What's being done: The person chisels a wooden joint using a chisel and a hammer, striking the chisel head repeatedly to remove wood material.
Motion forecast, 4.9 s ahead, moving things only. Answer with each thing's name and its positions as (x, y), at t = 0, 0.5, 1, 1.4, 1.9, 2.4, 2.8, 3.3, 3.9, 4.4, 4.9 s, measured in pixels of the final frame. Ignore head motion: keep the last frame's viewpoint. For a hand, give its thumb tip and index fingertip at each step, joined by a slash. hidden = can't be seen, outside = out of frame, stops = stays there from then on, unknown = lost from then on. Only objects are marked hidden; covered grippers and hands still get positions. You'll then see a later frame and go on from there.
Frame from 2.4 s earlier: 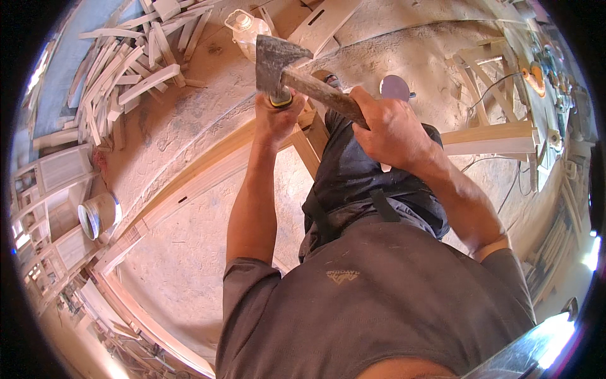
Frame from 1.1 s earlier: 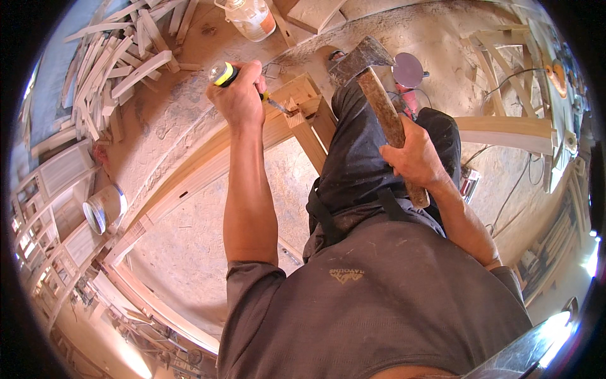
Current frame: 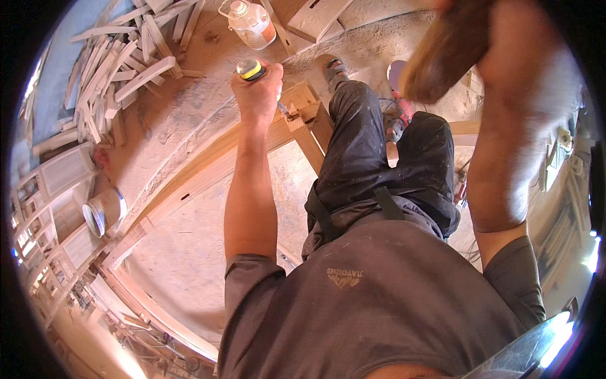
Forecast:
hatchet with wooden handle: (454, 38) (320, 34) (358, 83) (424, 160) (343, 105) (380, 117) (390, 82) (410, 83) (389, 96) (365, 119) (363, 116)
chisel with yellow and black handle: (261, 83) (253, 91) (248, 115) (270, 131) (254, 118) (294, 176) (304, 173) (286, 188) (222, 149) (226, 142) (232, 132)
short wooden workpiece with notched joint: (312, 137) (312, 137) (312, 137) (312, 137) (312, 137) (302, 132) (312, 140) (311, 163) (300, 143) stops
left hand: (270, 73)/(262, 80) (270, 77)/(263, 84) (266, 96)/(259, 106) (267, 121)/(257, 126) (264, 121)/(254, 123) (316, 151)/(295, 159) (315, 162)/(302, 168) (299, 169)/(292, 179) (235, 137)/(228, 146) (221, 128)/(207, 121) (224, 116)/(227, 119)
right hand: outside (340, 65)/(351, 43) (379, 125)/(381, 105) (418, 187)/(421, 174) (363, 135)/(367, 118) (386, 146)/(386, 134) (400, 103)/(395, 95) (415, 99)/(411, 94) (388, 120)/(388, 114) (365, 154)/(368, 139) (362, 153)/(365, 137)

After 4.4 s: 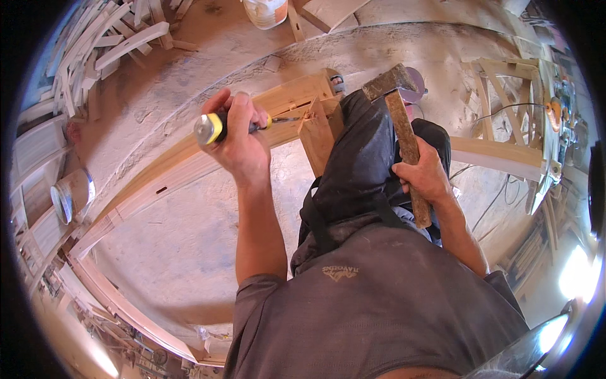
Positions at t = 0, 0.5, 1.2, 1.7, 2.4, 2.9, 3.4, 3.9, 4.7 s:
hatchet with wooden handle: (402, 128) (403, 125) (353, 34) (407, 117) (409, 128) (343, 81) (350, 97) (422, 142) (419, 125)
chisel with yellow and black handle: (246, 123) (258, 112) (283, 104) (253, 103) (254, 119) (275, 112) (267, 119) (237, 126) (277, 125)
left hand: (243, 103)/(225, 89) (252, 88)/(255, 92) (321, 86)/(305, 99) (266, 76)/(256, 91) (244, 95)/(243, 109) (299, 83)/(291, 93) (266, 93)/(263, 105) (222, 109)/(203, 100) (289, 102)/(287, 106)
right hand: (397, 166)/(399, 149) (396, 166)/(398, 148) (417, 113)/(423, 82) (424, 159)/(429, 138) (420, 171)/(425, 154) (414, 124)/(423, 94) (409, 133)/(409, 110) (420, 185)/(423, 170) (418, 167)/(425, 146)

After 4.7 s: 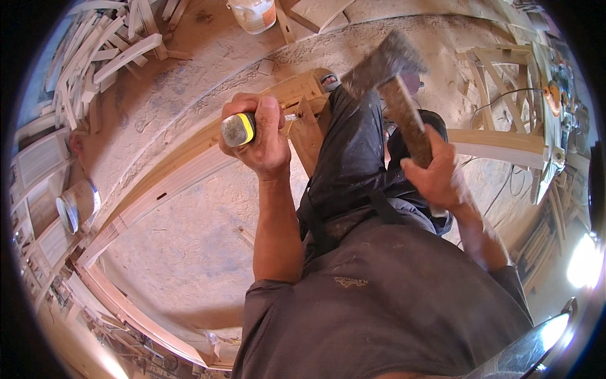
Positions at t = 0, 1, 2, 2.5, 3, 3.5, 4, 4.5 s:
hatchet with wooden handle: (405, 114) (387, 115) (414, 126) (409, 129) (399, 128) (367, 107) (361, 109) (415, 131)
chisel with yellow and black handle: (256, 124) (232, 140) (247, 128) (242, 126) (269, 152) (290, 116) (296, 113) (278, 120)
left hand: (266, 101)/(263, 105) (216, 118)/(219, 131) (248, 109)/(241, 117) (243, 107)/(237, 117) (279, 125)/(267, 135) (323, 91)/(311, 100) (332, 95)/(316, 96) (305, 97)/(293, 106)
right hand: (408, 157)/(414, 135) (416, 159)/(419, 138) (422, 171)/(428, 155) (417, 171)/(423, 155) (409, 173)/(413, 154) (418, 141)/(419, 115) (419, 147)/(418, 130) (428, 173)/(433, 149)

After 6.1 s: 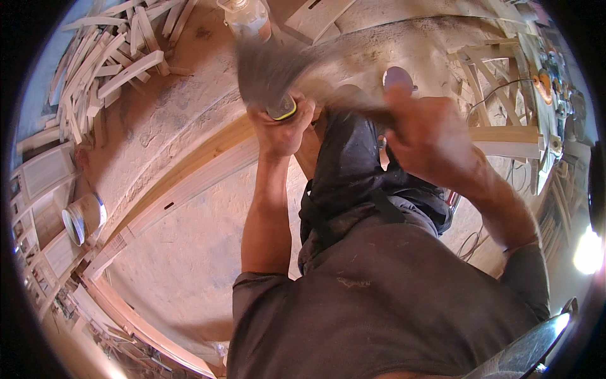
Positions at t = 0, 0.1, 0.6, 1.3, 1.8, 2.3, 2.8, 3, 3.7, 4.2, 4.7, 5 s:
hatchet with wooden handle: (331, 95) (323, 102) (389, 124) (398, 138) (406, 107) (458, 68) (539, 88) (455, 88) (403, 123) (517, 53) (447, 61) (372, 100)
chisel with yellow and black handle: (283, 111) (288, 122) (224, 145) (246, 139) (290, 114) (297, 108) (266, 120) (236, 147) (249, 132) (287, 96) (281, 108) (251, 119)
left hand: (315, 102)/(301, 104) (314, 107)/(302, 111) (205, 130)/(208, 138) (224, 125)/(227, 134) (310, 95)/(302, 106) (337, 107)/(317, 109) (292, 107)/(284, 110) (216, 133)/(214, 142) (263, 115)/(258, 118) (314, 103)/(302, 102) (313, 115)/(301, 113) (259, 110)/(254, 106)
right hand: (391, 125)/(388, 106) (389, 133)/(384, 110) (406, 169)/(412, 150) (409, 178)/(413, 160) (412, 156)/(419, 136) (412, 138)/(422, 104) (446, 135)/(462, 130) (424, 149)/(439, 131) (386, 163)/(395, 157) (415, 88)/(431, 89) (395, 115)/(403, 95) (400, 137)/(402, 112)

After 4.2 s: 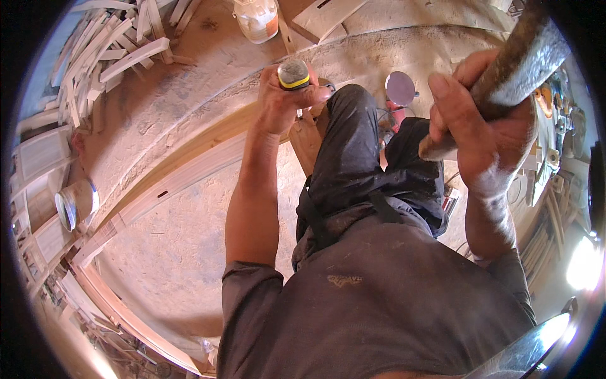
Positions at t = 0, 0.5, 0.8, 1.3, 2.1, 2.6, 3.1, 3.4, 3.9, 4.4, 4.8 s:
hatchet with wooden handle: (526, 57) (458, 61) (380, 95) (395, 110) (525, 56) (463, 42) (404, 25) (412, 37) (411, 67) (407, 131) (412, 132)
chisel with yellow and black handle: (295, 85) (288, 97) (256, 106) (252, 114) (257, 111) (255, 113) (285, 109) (294, 106) (302, 98) (243, 127) (243, 124)
left hand: (322, 94)/(310, 92) (320, 106)/(307, 103) (264, 98)/(260, 94) (262, 106)/(262, 110) (276, 102)/(271, 107) (270, 110)/(265, 108) (308, 104)/(304, 101) (316, 103)/(308, 105) (323, 102)/(318, 97) (244, 119)/(239, 110) (240, 119)/(221, 115)
right hand: (428, 82)/(443, 85) (405, 109)/(414, 90) (405, 134)/(409, 109) (406, 149)/(410, 127) (458, 89)/(470, 94) (420, 92)/(432, 83) (385, 103)/(396, 75) (416, 96)/(430, 90) (395, 124)/(404, 107) (413, 171)/(416, 154) (413, 174)/(414, 158)

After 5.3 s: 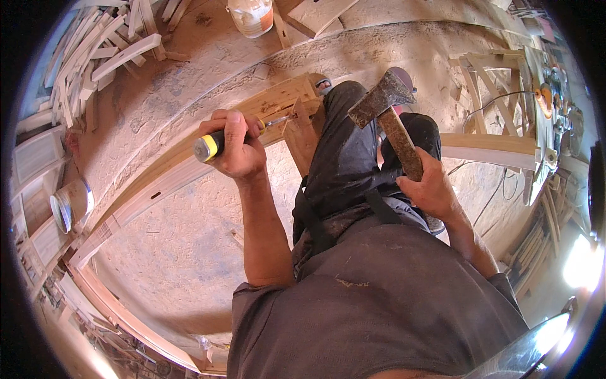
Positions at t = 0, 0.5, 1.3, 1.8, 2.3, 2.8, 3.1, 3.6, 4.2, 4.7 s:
hatchet with wooden handle: (399, 137) (429, 112) (346, 120) (338, 131) (332, 139) (347, 125) (379, 139) (384, 129) (401, 112) (401, 102)
chisel with yellow and black handle: (241, 134) (267, 129) (274, 118) (281, 119) (276, 127) (269, 136) (217, 167) (237, 136) (279, 135) (304, 112)
left hand: (234, 116)/(232, 127) (284, 111)/(270, 115) (307, 100)/(294, 101) (306, 99)/(296, 102) (313, 106)/(305, 114) (286, 116)/(280, 124) (207, 155)/(207, 159) (242, 119)/(235, 114) (304, 125)/(294, 122) (329, 110)/(320, 103)
right hand: (402, 179)/(406, 163) (397, 157)/(407, 136) (394, 157)/(398, 135) (390, 148)/(393, 135) (398, 166)/(398, 138) (393, 154)/(400, 141) (394, 177)/(401, 158) (395, 169)/(401, 151) (397, 154)/(407, 137) (407, 148)/(418, 132)

